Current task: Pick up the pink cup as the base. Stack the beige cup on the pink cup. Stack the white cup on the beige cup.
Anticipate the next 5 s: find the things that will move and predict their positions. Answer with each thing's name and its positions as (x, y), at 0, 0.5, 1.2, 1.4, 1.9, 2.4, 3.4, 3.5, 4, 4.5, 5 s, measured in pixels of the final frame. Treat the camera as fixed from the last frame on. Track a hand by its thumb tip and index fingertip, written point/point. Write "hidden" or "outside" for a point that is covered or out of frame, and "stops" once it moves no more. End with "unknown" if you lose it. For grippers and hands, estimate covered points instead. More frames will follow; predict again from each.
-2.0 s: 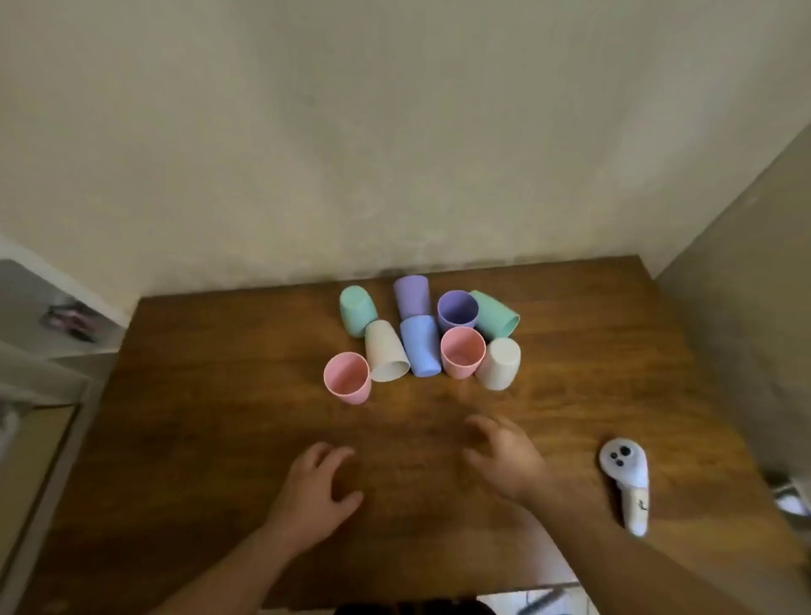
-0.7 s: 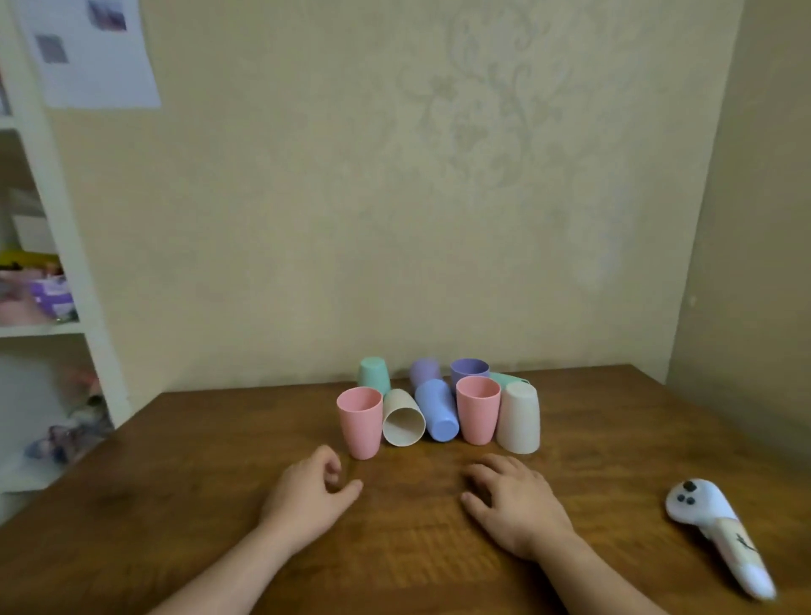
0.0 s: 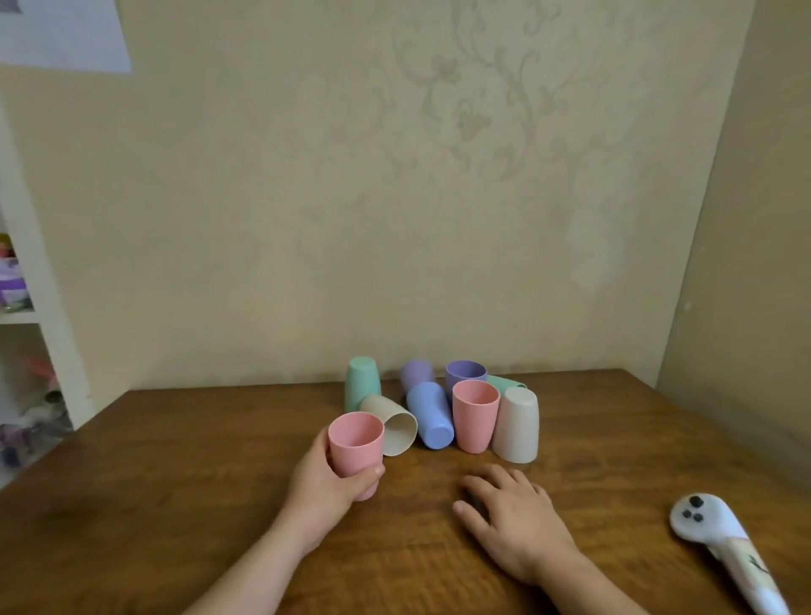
pink cup: (357, 454) (333, 448) (351, 449) (353, 449) (355, 450) (349, 463) (410, 460) (410, 460) (413, 471) (406, 473) (422, 488)
beige cup: (392, 424) (392, 424) (415, 470) (425, 456) (424, 416) (358, 415) (411, 418) (410, 418) (411, 423) (401, 415) (408, 433)
white cup: (516, 425) (516, 425) (516, 425) (516, 425) (516, 425) (516, 425) (516, 425) (516, 425) (537, 449) (520, 462) (414, 365)
left hand: (381, 472)/(354, 430) (366, 463)/(326, 420) (377, 470)/(347, 427) (380, 462)/(333, 406) (378, 456)/(345, 414) (374, 466)/(354, 423) (437, 479)/(398, 425) (437, 479)/(398, 426) (440, 485)/(402, 433) (429, 434)/(402, 397) (449, 438)/(421, 398)
right hand: (455, 496)/(457, 477) (381, 460)/(385, 400) (413, 499)/(425, 440) (415, 463)/(431, 404) (401, 414)/(434, 374) (329, 428)/(364, 378) (484, 384)/(503, 334) (517, 410)/(515, 355) (534, 450)/(549, 410) (501, 473)/(523, 440) (394, 378)/(432, 314)

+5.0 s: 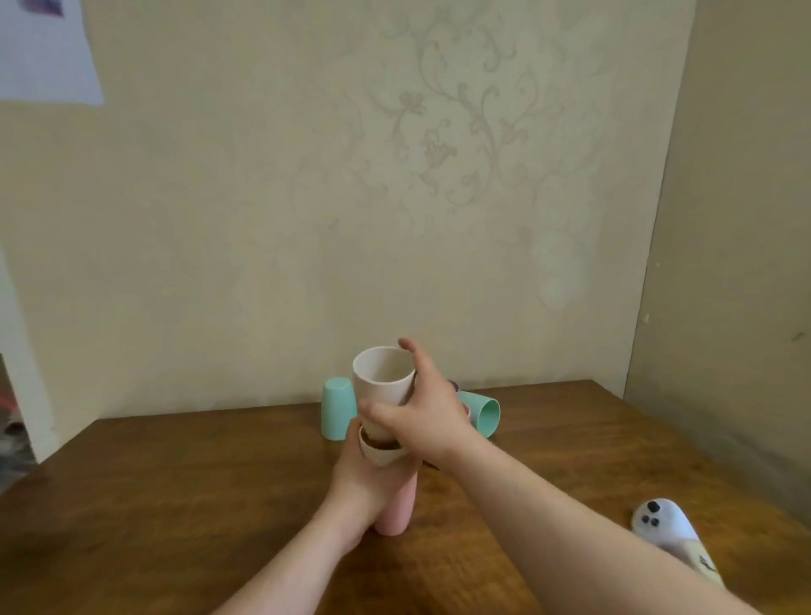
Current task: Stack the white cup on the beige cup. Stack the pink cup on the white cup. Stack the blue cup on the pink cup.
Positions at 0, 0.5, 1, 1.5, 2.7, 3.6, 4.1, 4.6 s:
pink cup: (395, 507) (398, 511) (378, 486) (378, 487) (378, 486) (367, 484) (353, 483) (353, 483)
beige cup: (383, 453) (388, 467) (370, 436) (369, 435) (372, 442) (356, 437) (341, 433) (342, 434)
white cup: (384, 387) (389, 419) (369, 402) (369, 402) (368, 406) (349, 412) (333, 408) (335, 408)
pink cup: (466, 415) (466, 415) (466, 415) (440, 434) (412, 340) (339, 372) stops
blue cup: (410, 433) (410, 433) (410, 433) (410, 433) (410, 433) (410, 433) (389, 420) (399, 462)
left hand: (420, 456)/(393, 417) (424, 455)/(389, 422) (398, 445)/(359, 407) (402, 443)/(361, 409) (398, 421)/(374, 401) (388, 434)/(364, 411) (373, 437)/(338, 408) (371, 440)/(338, 410)
right hand: (363, 401)/(400, 336) (373, 444)/(397, 388) (466, 376)/(471, 351) (430, 426)/(453, 388) (396, 329)/(427, 316) (377, 352)/(389, 343) (384, 432)/(398, 412) (375, 470)/(398, 431)

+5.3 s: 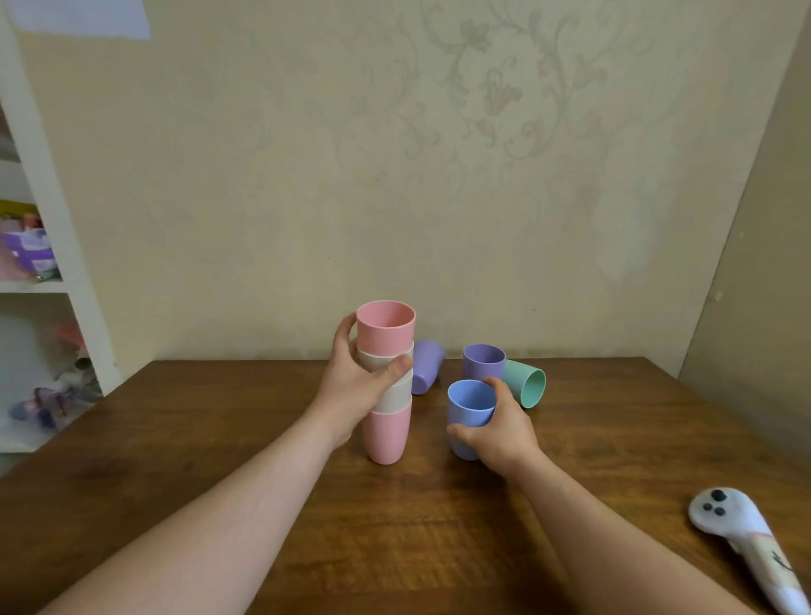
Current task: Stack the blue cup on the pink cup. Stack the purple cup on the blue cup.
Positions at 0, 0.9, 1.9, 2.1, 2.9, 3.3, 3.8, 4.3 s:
white cup: (385, 366) (400, 374) (407, 366) (407, 364) (416, 378) (424, 378) (426, 376) (436, 371)
pink cup: (385, 330) (390, 337) (402, 330) (402, 329) (411, 340) (420, 340) (421, 340) (433, 335)
blue cup: (469, 415) (389, 287) (434, 301) stops
purple cup: (483, 363) (483, 363) (470, 377) (474, 388) (494, 373) (473, 225) (428, 262) (445, 260)
left hand: (407, 362)/(356, 317) (424, 342)/(409, 321) (428, 356)/(403, 333) (432, 354)/(404, 330) (436, 343)/(386, 306) (445, 339)/(397, 302) (447, 350)/(406, 309) (456, 349)/(426, 322)
right hand: (448, 427)/(485, 377) (361, 308)/(397, 250) (462, 377)/(473, 345) (457, 391)/(478, 366) (471, 359)/(498, 347) (450, 209)/(479, 198) (400, 274)/(430, 242) (515, 372)/(512, 338)

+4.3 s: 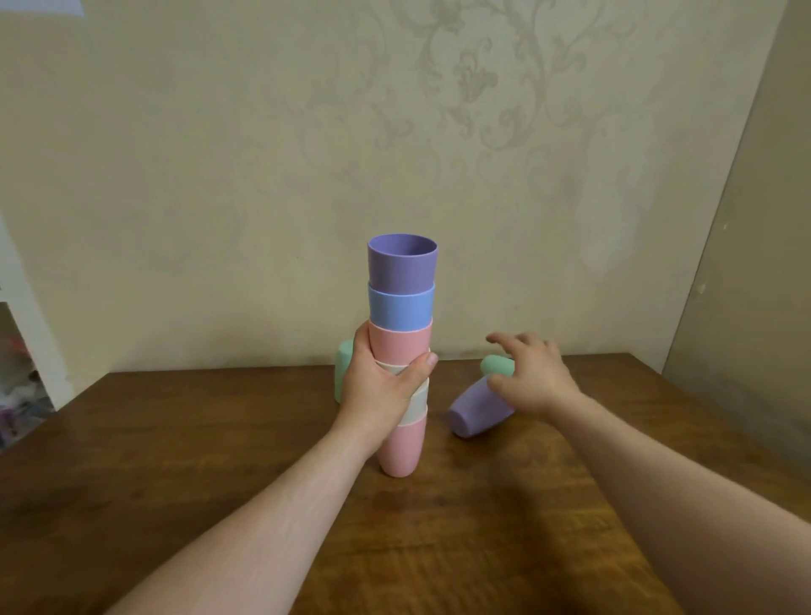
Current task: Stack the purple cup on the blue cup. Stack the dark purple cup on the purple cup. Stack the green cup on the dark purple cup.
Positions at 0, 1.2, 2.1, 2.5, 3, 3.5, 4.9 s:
white cup: (407, 383) (411, 376) (411, 376) (416, 378) (426, 360) (425, 362) (413, 408)
pink cup: (400, 345) (403, 342) (409, 344) (401, 339) (414, 327) (411, 328) (398, 362)
purple cup: (480, 408) (482, 419) (408, 204) (413, 211) stops
green cup: (498, 368) (498, 368) (498, 368) (498, 368) (498, 368) (490, 382) (378, 152)
left hand: (430, 356)/(396, 328) (435, 323)/(380, 278) (428, 312)/(393, 295) (438, 338)/(404, 310) (443, 335)/(411, 305) (442, 338)/(409, 309) (437, 365)/(393, 328)
right hand: (495, 377)/(492, 340) (456, 417)/(491, 374) (377, 244)/(413, 196) (381, 235)/(417, 194) (493, 348)/(511, 319) (474, 402)/(497, 356) (352, 168)/(388, 165)

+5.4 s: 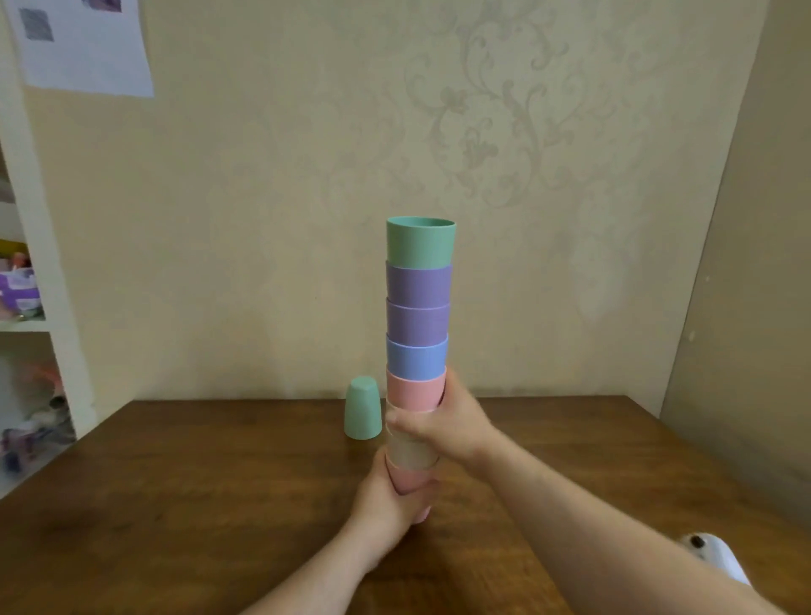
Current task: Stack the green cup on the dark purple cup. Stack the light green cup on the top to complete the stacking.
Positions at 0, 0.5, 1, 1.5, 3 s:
pink cup: (411, 488) (431, 461) (430, 461) (426, 474) (410, 435)
beige cup: (412, 454) (432, 422) (432, 421) (428, 434) (410, 405)
white cup: (414, 425) (437, 396) (435, 396) (430, 407) (411, 382)
pink cup: (416, 393) (436, 371) stops
green cup: (362, 407) (357, 417) (352, 425) (351, 242) (413, 203)
left hand: (438, 490)/(416, 455) (379, 409)/(398, 392) (347, 414)/(361, 392) (373, 226)/(333, 224) (429, 444)/(402, 404)
right hand: (387, 419)/(409, 371) (411, 409)/(430, 392) (410, 411)/(431, 390) (404, 423)/(427, 398) (400, 453)/(418, 417)

